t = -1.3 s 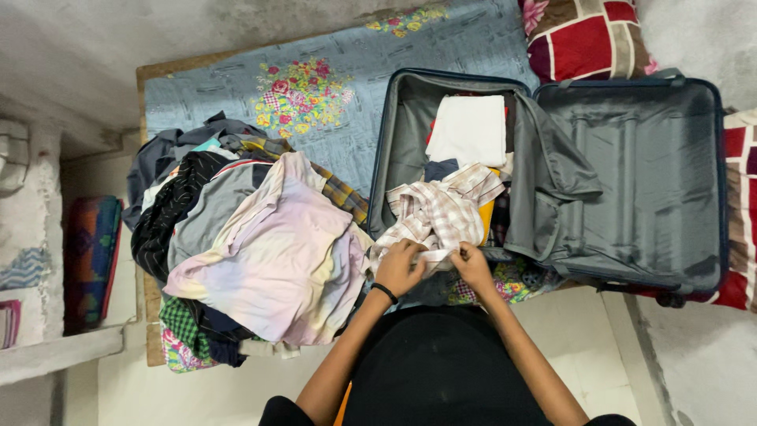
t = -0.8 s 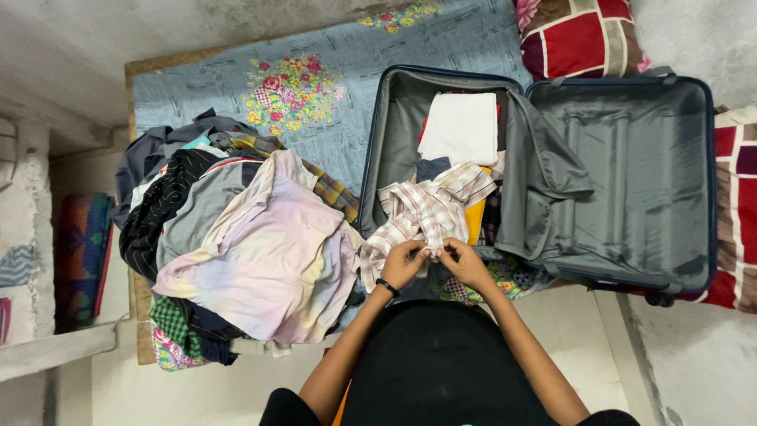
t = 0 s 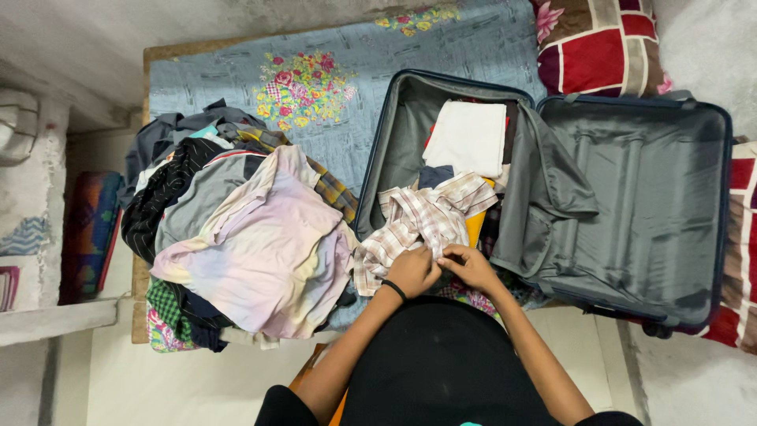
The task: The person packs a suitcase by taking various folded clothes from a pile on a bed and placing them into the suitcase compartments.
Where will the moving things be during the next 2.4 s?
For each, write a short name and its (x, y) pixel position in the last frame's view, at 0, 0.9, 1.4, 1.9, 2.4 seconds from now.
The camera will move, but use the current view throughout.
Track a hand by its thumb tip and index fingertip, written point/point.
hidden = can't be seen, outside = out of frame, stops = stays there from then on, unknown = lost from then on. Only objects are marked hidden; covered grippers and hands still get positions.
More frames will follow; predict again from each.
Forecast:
left hand: (437, 265)/(428, 262) (405, 247)/(410, 253) (403, 251)/(405, 259) (415, 263)/(411, 271) (419, 269)/(413, 262)
right hand: (440, 261)/(439, 260) (451, 230)/(454, 216) (424, 248)/(429, 248) (424, 256)/(431, 254) (423, 265)/(422, 266)

